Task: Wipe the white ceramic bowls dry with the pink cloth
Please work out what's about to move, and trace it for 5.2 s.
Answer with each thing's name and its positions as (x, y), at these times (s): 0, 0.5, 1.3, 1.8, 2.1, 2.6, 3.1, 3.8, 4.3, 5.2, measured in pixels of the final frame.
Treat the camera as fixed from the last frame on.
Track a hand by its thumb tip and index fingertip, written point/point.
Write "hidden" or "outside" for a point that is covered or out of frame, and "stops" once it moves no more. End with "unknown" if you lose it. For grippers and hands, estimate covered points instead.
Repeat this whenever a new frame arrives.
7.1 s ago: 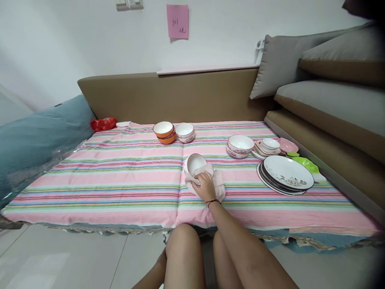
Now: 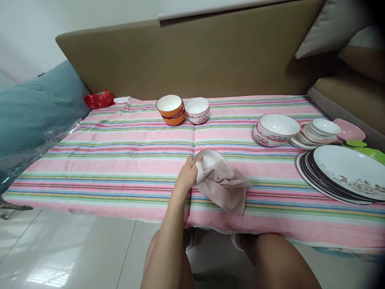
white ceramic bowl with small red and black print: (208, 162) (212, 162) (214, 162) (215, 162) (217, 163) (217, 163) (217, 162) (215, 162) (217, 158) (215, 159)
left hand: (201, 156)/(200, 164) (199, 158)/(204, 164) (205, 152)/(208, 159) (205, 152)/(208, 158) (206, 152)/(209, 158) (206, 153)/(209, 160) (206, 150)/(210, 158) (206, 148)/(203, 161) (202, 144)/(207, 149) (207, 148)/(209, 161)

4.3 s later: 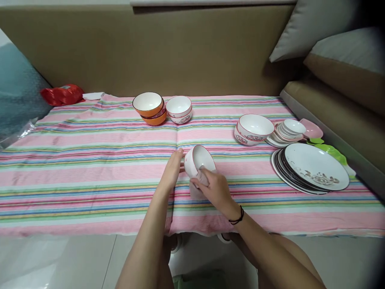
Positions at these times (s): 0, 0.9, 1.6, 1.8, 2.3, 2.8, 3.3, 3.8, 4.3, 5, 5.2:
white ceramic bowl with small red and black print: (199, 162) (196, 164) (197, 164) (200, 162) (197, 166) (203, 172) (196, 170) (201, 168) (200, 169) (197, 162) (197, 162)
pale pink cloth: (202, 183) (197, 184) (204, 184) (201, 183) (211, 183) (227, 182) (206, 175) (209, 174) (211, 177) (208, 174) (206, 172)
left hand: (183, 148)/(189, 153) (188, 152)/(191, 166) (189, 151)/(196, 159) (193, 154)/(198, 157) (188, 153)/(194, 163) (192, 151)/(201, 160) (187, 155)/(188, 168) (194, 159)/(190, 176) (192, 156)/(192, 164) (197, 159)/(198, 156) (200, 160)/(197, 154)
right hand: (193, 177)/(197, 178) (195, 176)/(200, 178) (196, 184)/(197, 179) (196, 171)/(196, 169) (205, 181)/(205, 175) (229, 156)/(224, 160) (202, 177)/(202, 153) (207, 167)/(208, 148) (210, 165)/(202, 159) (213, 155)/(207, 145) (197, 168)/(203, 146)

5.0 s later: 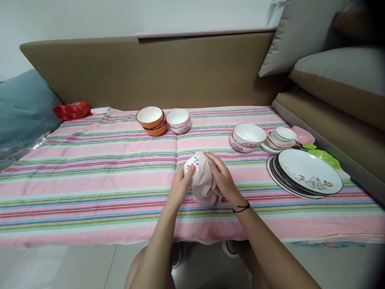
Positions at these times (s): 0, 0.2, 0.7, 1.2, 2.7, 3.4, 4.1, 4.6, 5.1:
white ceramic bowl with small red and black print: (195, 169) (194, 169) (194, 170) (196, 169) (196, 168) (198, 171) (196, 170) (199, 171) (203, 172)
left hand: (195, 166)/(196, 164) (197, 167)/(195, 162) (192, 163)/(193, 167) (206, 174)/(194, 169) (186, 159)/(188, 163) (200, 166)/(197, 158) (190, 162)/(195, 167) (190, 163)/(195, 173) (197, 164)/(199, 175)
right hand: (210, 162)/(204, 153) (195, 175)/(200, 154) (209, 160)/(204, 153) (215, 167)/(205, 165) (216, 160)/(211, 161) (211, 165)/(198, 157) (205, 164)/(197, 158) (198, 166)/(197, 153) (202, 167)/(196, 157)

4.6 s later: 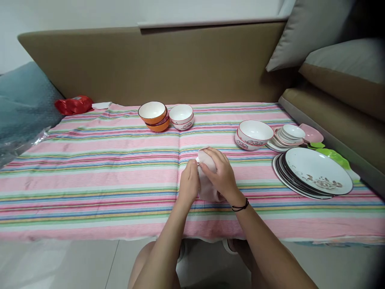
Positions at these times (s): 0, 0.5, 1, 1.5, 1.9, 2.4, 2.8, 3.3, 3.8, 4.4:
white ceramic bowl with small red and black print: (203, 169) (207, 169) (211, 169) (201, 170) (197, 169) (200, 169) (201, 170) (202, 179) (208, 175) (206, 174)
pale pink cloth: (208, 178) (213, 181) (216, 181) (209, 177) (211, 175) (210, 180) (212, 180) (213, 184) (218, 179) (214, 181)
left hand: (194, 160)/(199, 170) (201, 161)/(203, 173) (201, 162)/(203, 175) (193, 158)/(193, 173) (187, 157)/(191, 170) (198, 165)/(200, 163) (204, 169)/(204, 164) (211, 180)/(208, 176) (215, 193)/(209, 189) (208, 176)/(214, 175)
right hand: (202, 163)/(202, 150) (207, 164)/(201, 154) (221, 153)/(212, 152) (210, 157)/(201, 151) (196, 171)/(190, 161) (209, 159)/(202, 150) (209, 156)/(202, 151) (203, 165)/(194, 163) (213, 156)/(206, 151) (214, 156)/(204, 152)

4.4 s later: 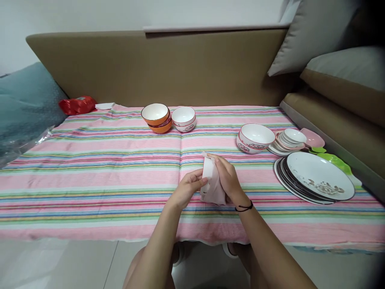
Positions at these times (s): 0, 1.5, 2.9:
left hand: (211, 179)/(216, 177) (220, 173)/(220, 164) (202, 168)/(202, 173)
right hand: (217, 159)/(206, 154) (217, 155)/(208, 151) (201, 172)/(194, 158)

